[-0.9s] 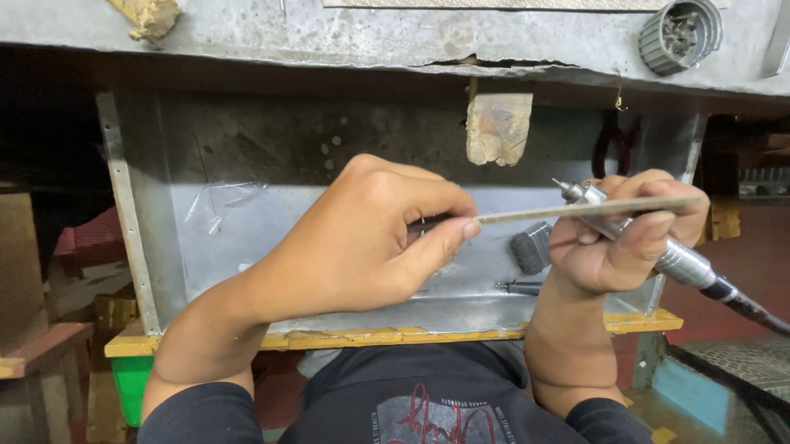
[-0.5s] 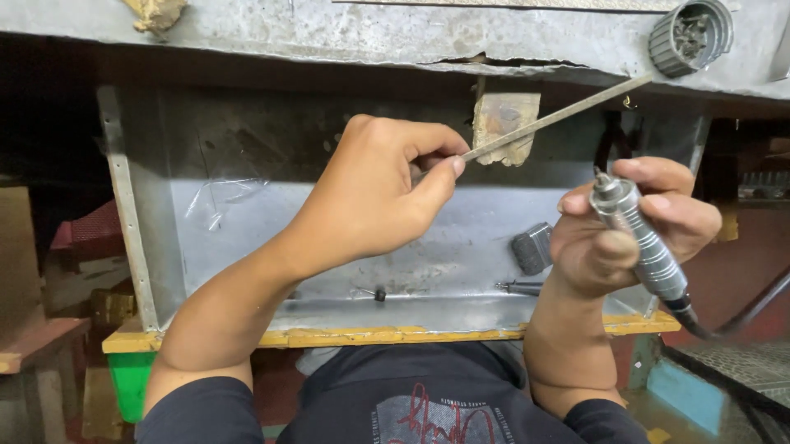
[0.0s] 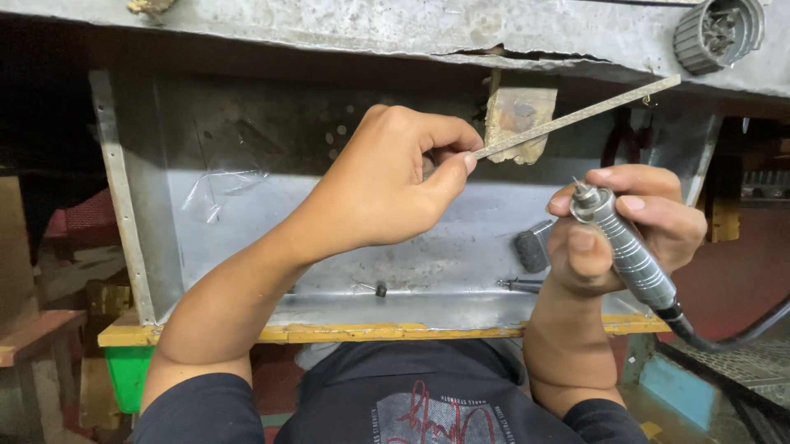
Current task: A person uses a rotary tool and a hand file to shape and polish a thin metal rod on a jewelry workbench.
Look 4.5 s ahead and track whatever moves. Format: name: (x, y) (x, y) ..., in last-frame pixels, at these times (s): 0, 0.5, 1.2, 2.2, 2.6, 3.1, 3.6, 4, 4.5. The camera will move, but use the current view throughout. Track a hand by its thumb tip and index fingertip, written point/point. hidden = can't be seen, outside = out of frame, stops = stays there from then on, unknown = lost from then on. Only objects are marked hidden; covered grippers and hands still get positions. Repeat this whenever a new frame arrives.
long thin flat metal strip: (576, 117) (578, 109) (578, 96) (587, 92) (593, 90) stops
silver rotary tool handpiece with black cable: (627, 252) (611, 262) (564, 241) (559, 236) (551, 234) stops
left hand: (467, 159)/(478, 172) (460, 154)/(469, 177) (467, 159)/(462, 177) (475, 150)/(468, 176) (471, 158)/(451, 181) (465, 160)/(453, 180) (464, 165)/(455, 179) (463, 163)/(468, 172) (463, 162)/(455, 180)
right hand: (591, 232)/(633, 208) (561, 235)/(615, 223) (503, 203)/(556, 179) (497, 198)/(546, 178) (491, 194)/(541, 176) (491, 186)/(539, 175) (492, 182)/(541, 176) stops

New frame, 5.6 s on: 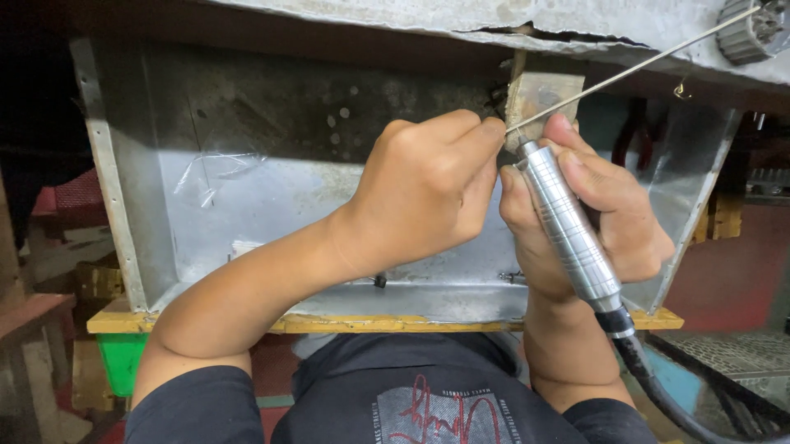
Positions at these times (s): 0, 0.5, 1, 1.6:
silver rotary tool handpiece with black cable: (570, 226) (645, 237) (663, 241) (684, 234)
left hand: (475, 151)/(476, 162) (486, 141)/(457, 176) (487, 143)/(448, 178) (492, 140)/(457, 178)
right hand: (511, 164)/(566, 170) (612, 189)/(651, 185) (636, 191)/(659, 184) (644, 179)/(673, 183)

